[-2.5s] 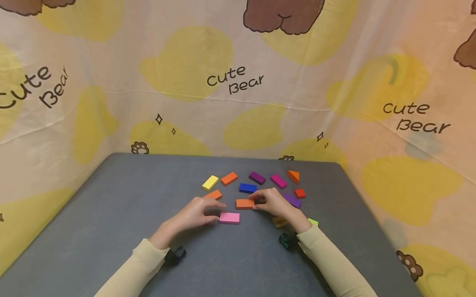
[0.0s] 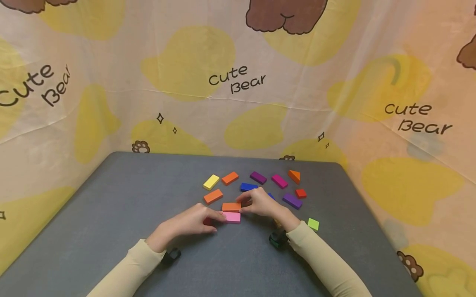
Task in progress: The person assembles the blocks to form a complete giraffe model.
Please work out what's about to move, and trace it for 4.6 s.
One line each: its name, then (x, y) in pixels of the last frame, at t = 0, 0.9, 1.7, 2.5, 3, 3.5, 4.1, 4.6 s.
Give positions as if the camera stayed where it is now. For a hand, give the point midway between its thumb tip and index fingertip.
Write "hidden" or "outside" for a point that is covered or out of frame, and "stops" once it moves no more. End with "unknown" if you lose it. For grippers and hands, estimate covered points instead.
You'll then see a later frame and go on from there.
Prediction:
right hand: (234, 207) (233, 207) (232, 208) (234, 204) (259, 199) (274, 208) (281, 217) (281, 221)

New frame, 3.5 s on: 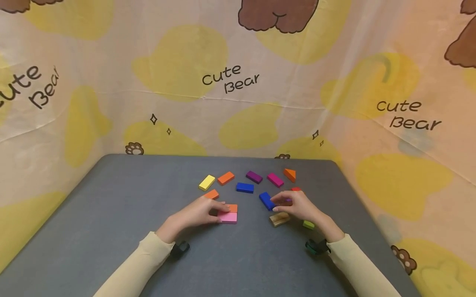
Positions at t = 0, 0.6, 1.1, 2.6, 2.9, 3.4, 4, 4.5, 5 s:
natural wood rectangular block: (280, 219) (280, 219) (279, 219) (259, 216) (253, 217) (248, 218) stops
right hand: (270, 207) (277, 216) (277, 219) (256, 218) (250, 219) (245, 219) (243, 220) (242, 220) (255, 205)

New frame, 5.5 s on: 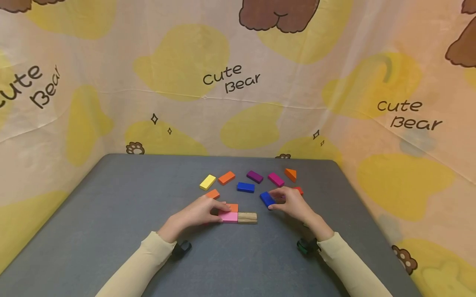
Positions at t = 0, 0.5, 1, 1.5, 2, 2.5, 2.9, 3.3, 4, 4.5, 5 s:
blue rectangular block: (267, 200) (268, 200) (266, 200) (264, 203) (265, 204) (265, 203) (261, 202) (256, 202) (249, 206) stops
right hand: (266, 201) (266, 204) (265, 203) (264, 204) (265, 205) (265, 205) (261, 203) (256, 203) (249, 206) (248, 208) unknown

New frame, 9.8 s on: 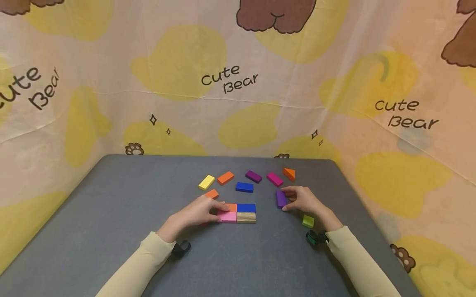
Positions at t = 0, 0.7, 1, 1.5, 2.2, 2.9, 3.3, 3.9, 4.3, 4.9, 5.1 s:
violet rectangular block: (281, 199) (281, 199) (279, 201) (272, 210) (262, 221) (256, 231) stops
right hand: (280, 200) (279, 200) (277, 202) (270, 210) (259, 222) (254, 231) (253, 232) (256, 231) (256, 234) stops

